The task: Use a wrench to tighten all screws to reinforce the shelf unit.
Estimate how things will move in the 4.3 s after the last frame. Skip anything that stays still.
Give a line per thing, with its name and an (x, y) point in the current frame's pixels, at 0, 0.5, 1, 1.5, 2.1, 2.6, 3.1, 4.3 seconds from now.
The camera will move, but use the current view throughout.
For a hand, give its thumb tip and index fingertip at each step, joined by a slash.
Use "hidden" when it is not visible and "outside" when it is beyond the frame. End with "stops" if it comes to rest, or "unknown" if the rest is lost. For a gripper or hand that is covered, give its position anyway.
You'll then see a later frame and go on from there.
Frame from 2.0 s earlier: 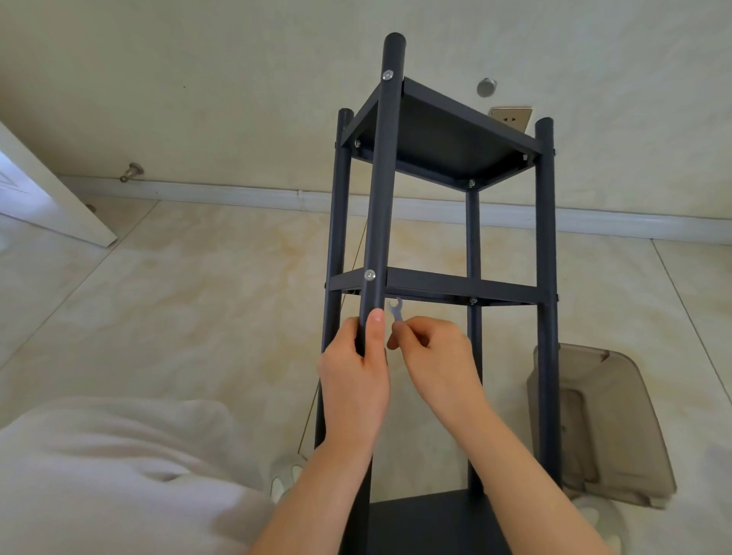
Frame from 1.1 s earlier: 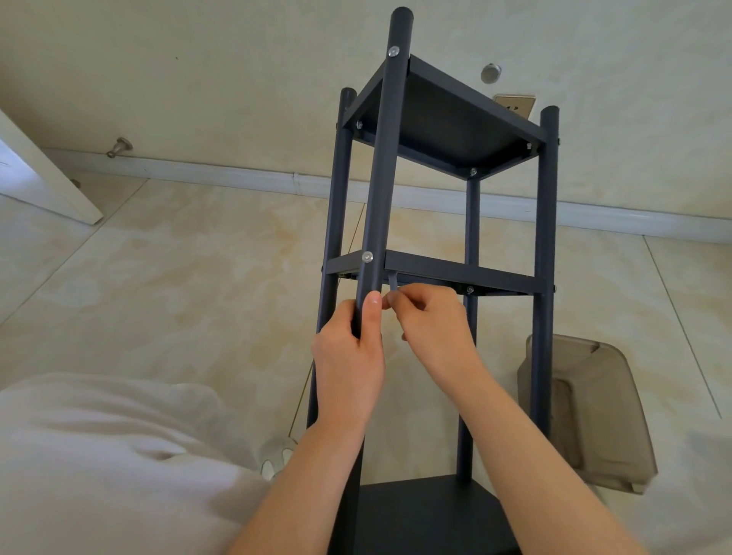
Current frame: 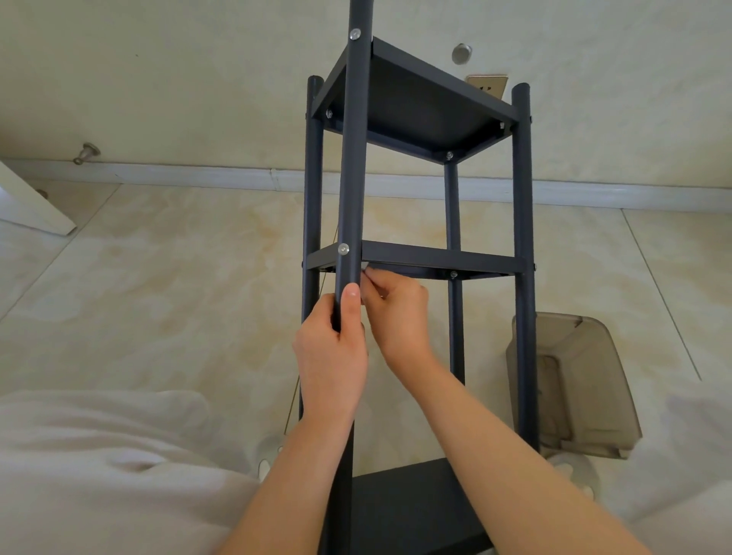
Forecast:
small silver wrench: (365, 269) (373, 283) (369, 272) (361, 268) (375, 280) (372, 270) (362, 268) (527, 232)
left hand: (353, 286)/(357, 320) (354, 285)/(359, 322) (355, 285)/(360, 325) (353, 283)/(355, 326) (354, 283)/(356, 326) (353, 285)/(356, 327) (353, 282)/(357, 325) (380, 290)/(358, 327)
right hand: (359, 274)/(348, 288) (378, 295)/(374, 320) (370, 275)/(373, 305) (358, 274)/(359, 302) (380, 291)/(377, 311) (378, 277)/(373, 298) (362, 274)/(362, 305) (526, 245)/(516, 249)

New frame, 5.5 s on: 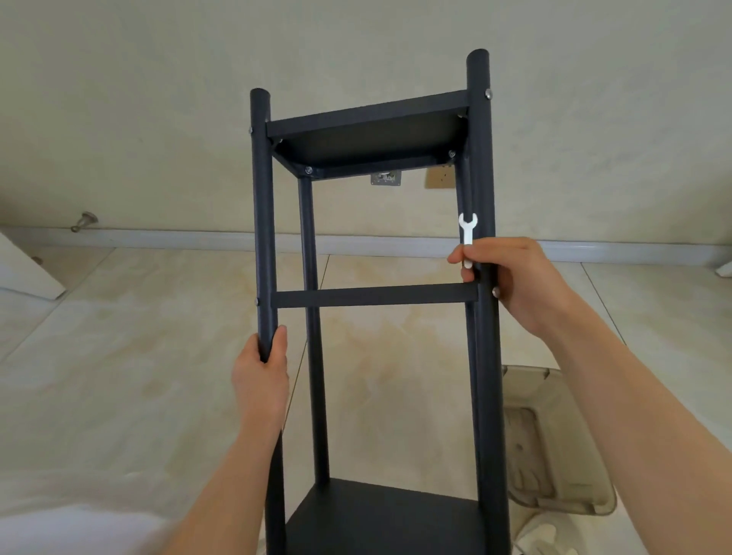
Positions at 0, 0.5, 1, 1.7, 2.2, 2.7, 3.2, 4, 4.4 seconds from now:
black three-tier shelf unit: (377, 295) (361, 298) (344, 296) (366, 307) (379, 301) (391, 314) stops
small silver wrench: (468, 236) (425, 227) (384, 240) (330, 249) (397, 315) (378, 344) (367, 334) (361, 328) (362, 325)
left hand: (279, 326)/(282, 351) (270, 337)/(270, 329) (390, 333)/(400, 330) (387, 341)/(377, 357) (368, 336)/(373, 349) (342, 340)/(361, 374) (335, 340)/(354, 381) stops
right hand: (460, 251)/(449, 264) (419, 242)/(401, 254) (373, 255)/(359, 266) (324, 265)/(308, 281) (397, 329)/(395, 323) (380, 358)/(372, 370) (372, 341)/(364, 361) (360, 330)/(358, 356) (364, 324)/(362, 340)

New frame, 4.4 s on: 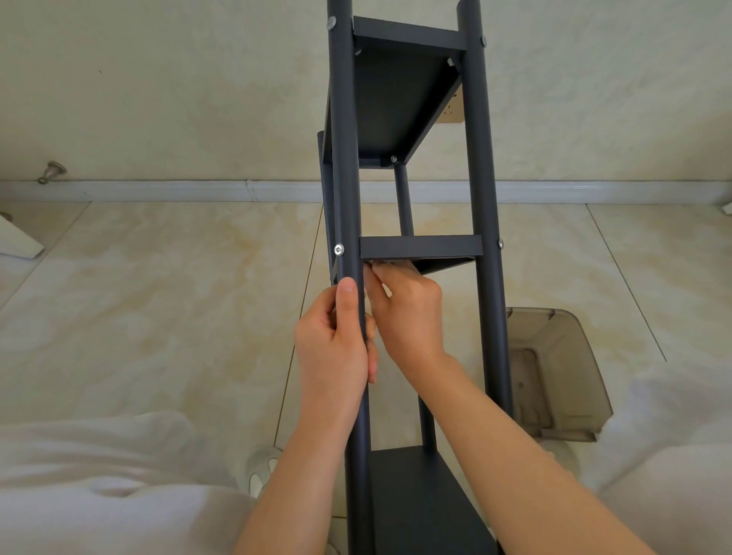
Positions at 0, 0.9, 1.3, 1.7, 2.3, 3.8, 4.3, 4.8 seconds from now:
small silver wrench: (369, 264) (383, 269) (374, 270) (375, 264) (383, 274) (405, 288) (475, 193) (476, 144)
left hand: (346, 278)/(371, 323) (351, 277)/(371, 325) (352, 279)/(371, 327) (353, 278)/(375, 326) (353, 278)/(375, 323) (357, 276)/(369, 318) (355, 280)/(368, 311) (367, 288)/(366, 296)
right hand: (372, 264)/(370, 281) (383, 271)/(383, 303) (374, 273)/(377, 308) (378, 268)/(375, 283) (392, 279)/(380, 293) (403, 302)/(398, 326) (481, 209)/(474, 223) (470, 165)/(457, 181)

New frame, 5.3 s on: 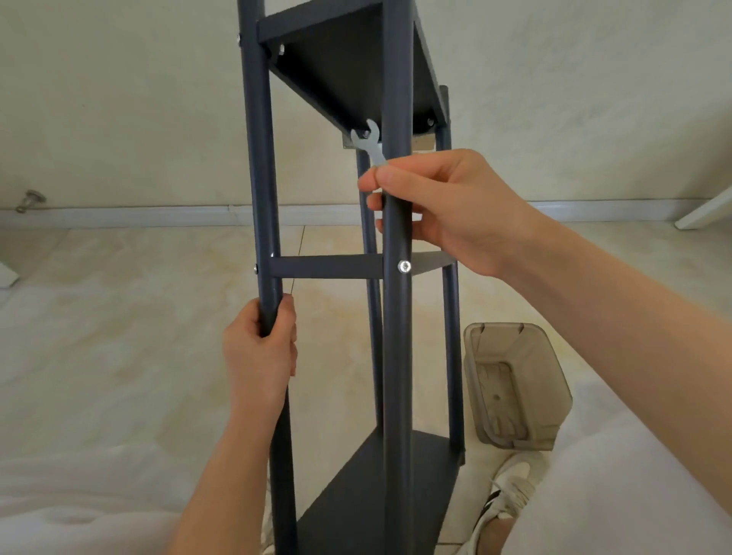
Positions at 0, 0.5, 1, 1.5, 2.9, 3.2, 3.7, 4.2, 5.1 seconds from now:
black three-tier shelf unit: (364, 267) (372, 264) (368, 264) (372, 253) (367, 276) stops
small silver wrench: (375, 152) (363, 156) (344, 161) (368, 176) (341, 292) (335, 290) (331, 292) (333, 302) (332, 293)
left hand: (284, 296)/(289, 321) (331, 309)/(326, 287) (406, 325)/(383, 321) (367, 306)/(347, 293) (317, 311)/(329, 310) (315, 311)/(328, 309) (317, 312)/(331, 324) (317, 312)/(332, 328) (321, 313)/(335, 323)
right hand: (379, 178)/(363, 188) (366, 174)/(352, 182) (350, 175)/(333, 180) (367, 184)/(357, 193) (341, 296)/(328, 310) (336, 297)/(326, 311) (327, 297)/(324, 313) (332, 308)/(328, 327) (331, 297)/(328, 320)

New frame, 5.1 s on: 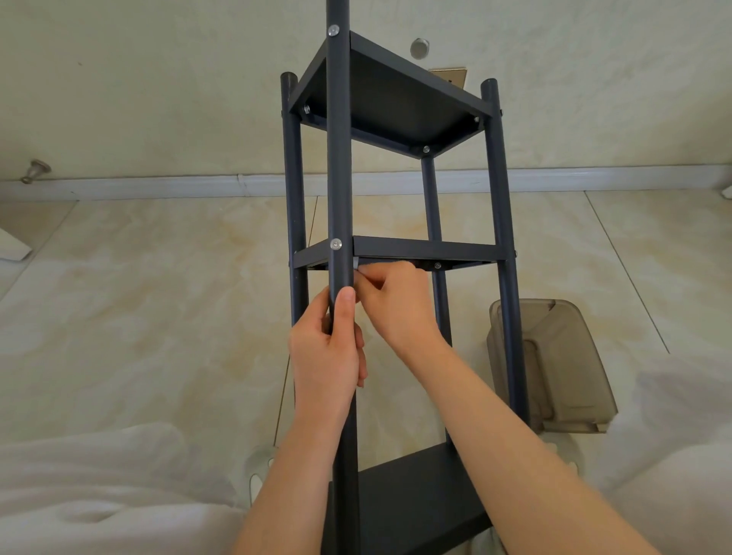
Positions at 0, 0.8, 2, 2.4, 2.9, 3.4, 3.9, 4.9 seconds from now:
black three-tier shelf unit: (400, 249) (398, 252) (402, 250) (400, 252) (401, 253) (401, 251) (403, 227) (383, 222)
small silver wrench: (356, 266) (367, 275) (357, 262) (416, 309) (515, 226) (513, 203) (510, 173) (467, 107)
left hand: (347, 287)/(360, 299) (344, 287)/(360, 306) (352, 287)/(364, 309) (367, 302)/(359, 305) (367, 305)/(353, 291) (360, 303)/(351, 282) (310, 289)/(298, 259) (307, 290)/(262, 246)
right hand: (355, 270)/(351, 296) (369, 290)/(374, 314) (354, 267)/(347, 278) (408, 320)/(397, 329) (508, 236)/(504, 237) (483, 231)/(476, 234) (511, 189)/(501, 204) (461, 139)/(453, 160)

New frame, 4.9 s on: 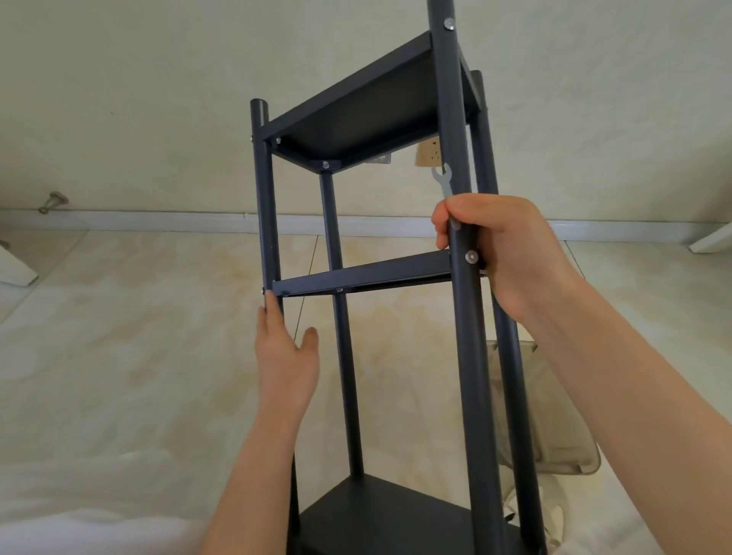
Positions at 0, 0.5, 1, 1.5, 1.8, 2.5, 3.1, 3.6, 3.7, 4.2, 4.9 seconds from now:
black three-tier shelf unit: (377, 274) (387, 273) (397, 277) (379, 268) (378, 271) (391, 298) (394, 298) (398, 298) (398, 298) (406, 301) (412, 302)
small silver wrench: (446, 189) (404, 210) (375, 215) (426, 225) (395, 292) (375, 319) (379, 316) (381, 316) (380, 317) (373, 319) (393, 320)
left hand: (307, 326)/(269, 285) (448, 347)/(437, 328) (420, 347)/(404, 338) (379, 334)/(370, 327) (367, 338)/(358, 335) (361, 352)/(370, 363) (356, 353)/(369, 384) (379, 358)/(380, 365) (381, 358)/(382, 360) (378, 358)/(388, 357) (381, 358)/(391, 368)
right hand: (442, 211)/(435, 228) (403, 218)/(388, 239) (373, 228)/(360, 251) (418, 236)/(399, 249) (395, 305)/(380, 319) (373, 321)/(361, 336) (381, 317)/(378, 339) (386, 318)/(386, 342) (385, 318)/(381, 339) (371, 323)/(369, 349) (393, 327)/(390, 348)

